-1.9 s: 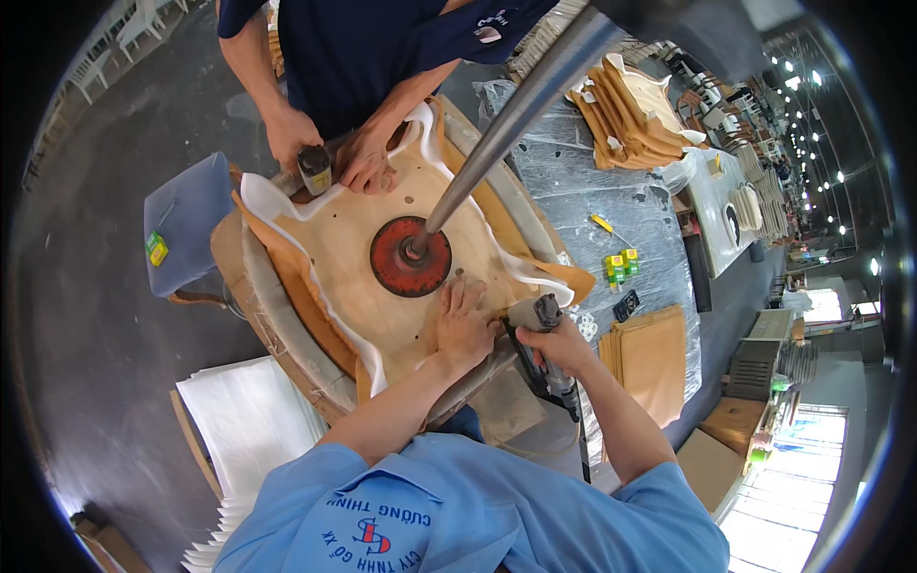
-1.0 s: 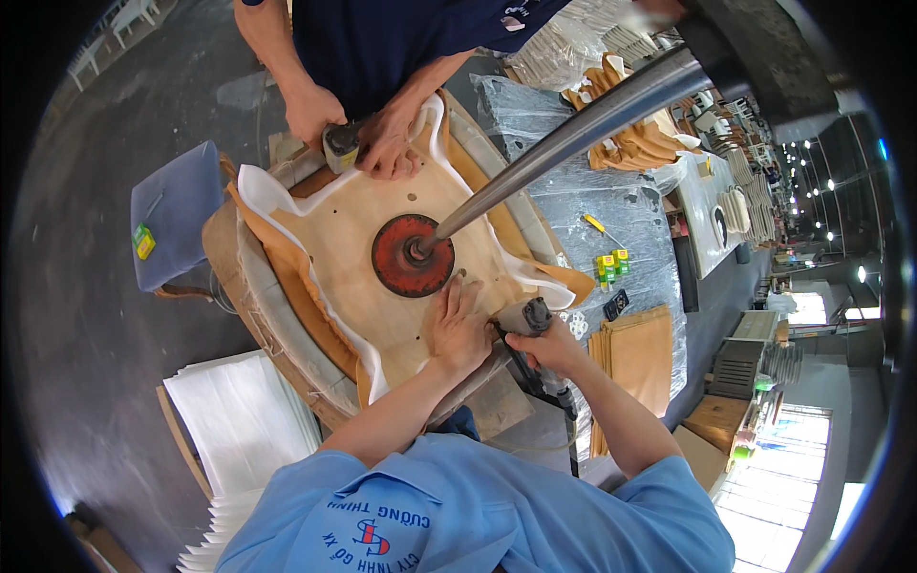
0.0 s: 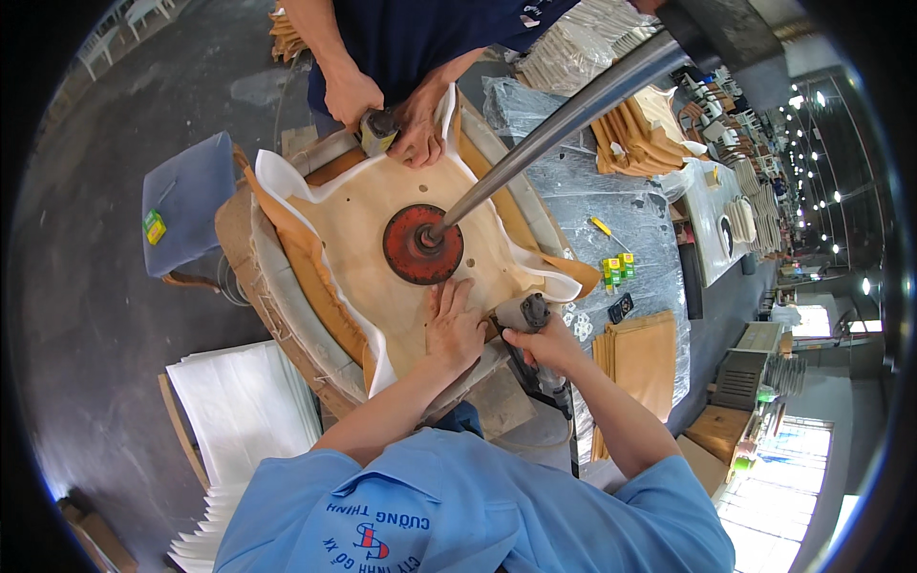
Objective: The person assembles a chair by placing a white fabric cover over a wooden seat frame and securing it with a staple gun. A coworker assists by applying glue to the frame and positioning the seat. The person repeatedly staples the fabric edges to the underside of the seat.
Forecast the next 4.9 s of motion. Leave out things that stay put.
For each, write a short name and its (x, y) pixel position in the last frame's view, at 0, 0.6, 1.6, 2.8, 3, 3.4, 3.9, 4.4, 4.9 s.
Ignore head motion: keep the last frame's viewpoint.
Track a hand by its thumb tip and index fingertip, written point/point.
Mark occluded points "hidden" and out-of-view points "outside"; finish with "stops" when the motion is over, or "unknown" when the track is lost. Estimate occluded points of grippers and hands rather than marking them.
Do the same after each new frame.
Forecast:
gray pneumatic staple gun: (533, 345) (526, 346) (518, 352) (503, 360) (509, 360) (509, 367) (553, 394) (585, 371) (564, 370)
padded swiveling seat mold: (396, 268) (396, 268) (396, 268) (396, 268) (396, 268) (396, 268) (418, 258) stops
left hand: (485, 326)/(479, 321) (478, 328)/(471, 319) (466, 327)/(463, 325) (461, 339)/(446, 291) (459, 336)/(448, 289) (492, 450)/(505, 420) (474, 400)/(473, 353) (449, 386)/(447, 346) (451, 389)/(447, 354)
right hand: (503, 332)/(514, 333) (497, 337)/(506, 333) (487, 341)/(499, 343) (473, 347)/(485, 353) (478, 346)/(489, 348) (481, 355)/(489, 352) (540, 383)/(547, 371) (574, 360)/(577, 361) (553, 372)/(557, 369)

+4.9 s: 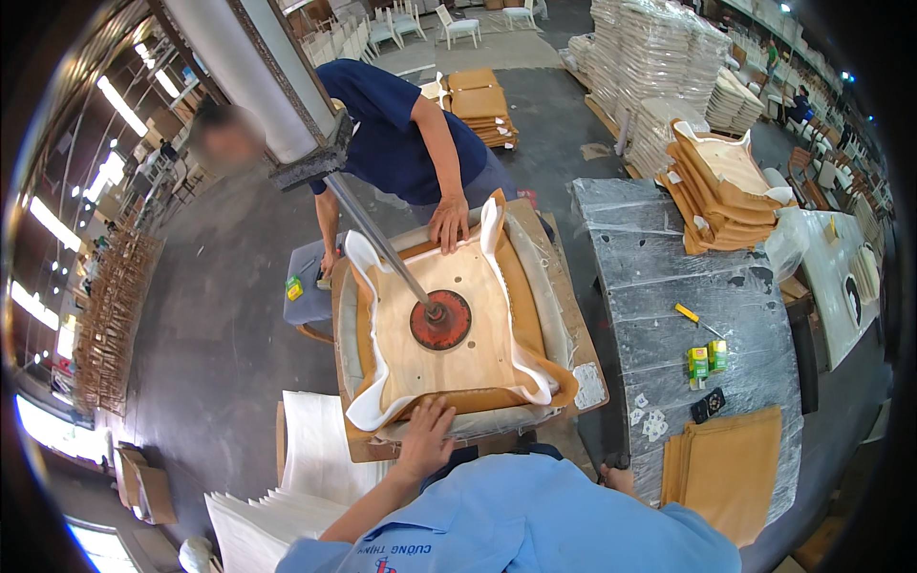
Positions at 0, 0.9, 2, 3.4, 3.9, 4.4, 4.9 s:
gray pneumatic staple gun: (613, 466) (625, 520) (675, 393) (655, 399) (662, 399) (663, 409) (663, 409)
wooden seat with tan upholstery: (441, 322) (505, 299) stops
padded swiveling seat mold: (453, 327) (502, 333) (502, 333) (502, 333) (520, 324) stops
left hand: (454, 439)/(455, 407) (513, 449)/(530, 426) (656, 391)/(657, 397) (647, 396)/(649, 374) (574, 423)/(585, 388) (573, 424)/(586, 393) (584, 428)/(592, 399)
right hand: (598, 465)/(606, 463) (624, 502)/(631, 504) (688, 383)/(666, 379) (669, 381)/(653, 392) (668, 387)/(664, 403) (685, 444)/(697, 437) (689, 444)/(699, 438)

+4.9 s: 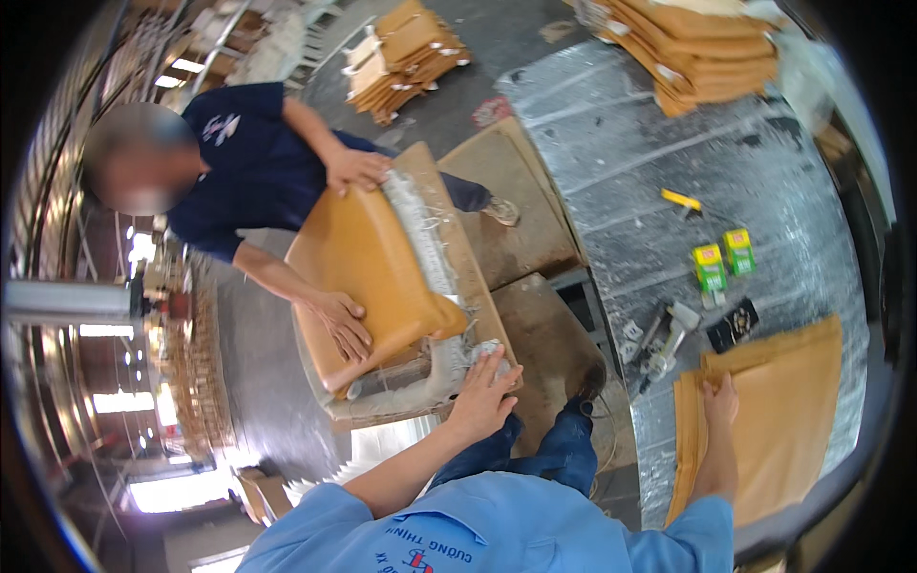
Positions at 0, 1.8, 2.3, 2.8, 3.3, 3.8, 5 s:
padded swiveling seat mold: (394, 308) (318, 371) (335, 345) (356, 329) (316, 437) stops
tan leather sheet: (774, 423) hidden hidden hidden (305, 510) (336, 320) (351, 299)
left hand: (512, 399)/(517, 366) (432, 439)/(426, 409) (397, 422)/(377, 398) (367, 416)/(353, 396) (362, 442)/(403, 444) (253, 311)/(261, 301) (276, 342)/(291, 341)

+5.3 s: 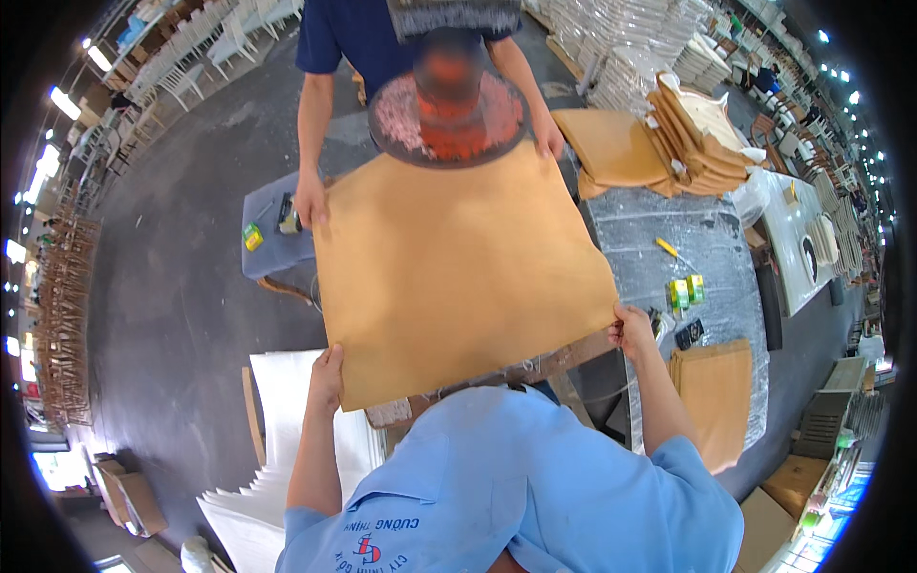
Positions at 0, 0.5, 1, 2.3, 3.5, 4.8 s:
tan leather sheet: (458, 272) (458, 267) (459, 268) (466, 223) stops
wooden seat with white padding: (241, 537) (241, 537) (241, 537) (241, 537) outside (188, 534)
left hand: (339, 339)/(351, 339) (338, 347)/(350, 348) (340, 351)/(352, 351) (338, 542)/(313, 558) outside unknown
right hand: (615, 298)/(612, 310) (611, 311)/(607, 321) (606, 309)/(602, 317) (511, 342)/(507, 325) (487, 361)/(487, 340) (199, 408)/(191, 402)

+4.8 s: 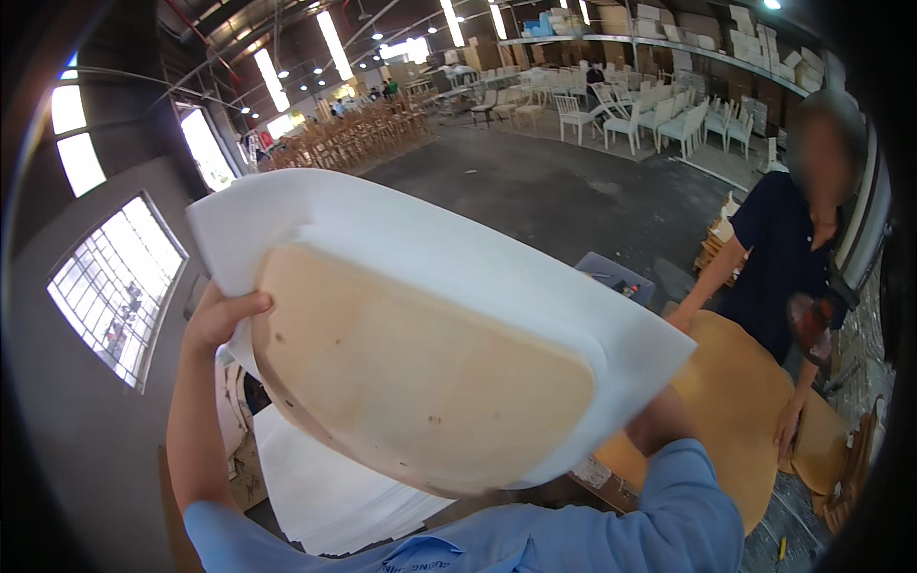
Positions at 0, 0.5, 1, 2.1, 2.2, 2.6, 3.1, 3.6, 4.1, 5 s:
wooden seat with white padding: (423, 351) (490, 361) (594, 302) (758, 379) (759, 380) (751, 397) (732, 413) (728, 418) (715, 411) (719, 414)
left hand: (265, 296)/(266, 259) (519, 276)/(523, 240) (564, 380)/(578, 379) (641, 342)/(651, 344) (640, 343)/(650, 346) (634, 357)/(645, 361) (632, 396)/(633, 401) (628, 414)/(623, 411) (624, 426)/(610, 414) (629, 420)/(625, 407)
right hand: (551, 321)/(529, 310) (570, 377)/(564, 366) (695, 368)/(682, 366) (818, 441)/(810, 421) (814, 442)/(806, 424) (795, 456)/(780, 444) (753, 482)/(752, 478) (744, 488)/(750, 480) (742, 497)/(755, 487) (740, 495)/(753, 490)

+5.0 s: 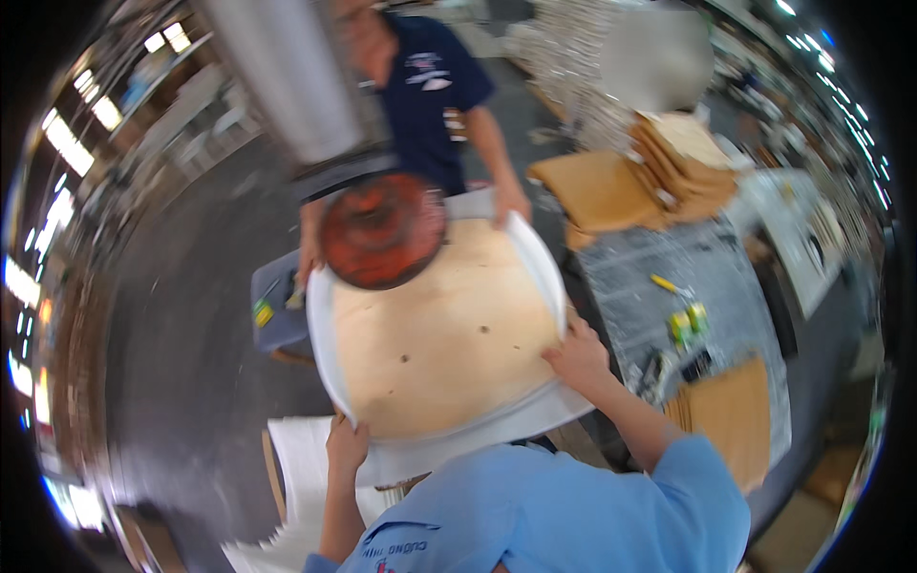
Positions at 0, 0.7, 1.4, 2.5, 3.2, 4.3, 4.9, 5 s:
tan leather sheet: hidden hidden hidden (569, 306) (474, 433) (450, 427) (465, 434) (470, 429)
left hand: (368, 418)/(360, 406) (333, 412)/(346, 415) (359, 404)/(364, 413) (347, 407)/(358, 420) (324, 401)/(326, 406) (418, 377)/(411, 344) (551, 408)/(567, 423) (554, 392)/(577, 410)
right hand: (547, 353)/(559, 333) (553, 341)/(570, 329) (581, 320)/(580, 327) (569, 325)/(578, 332) (558, 344)/(569, 349) (500, 352)/(496, 326) (563, 385)/(568, 392) (554, 379)/(563, 397)

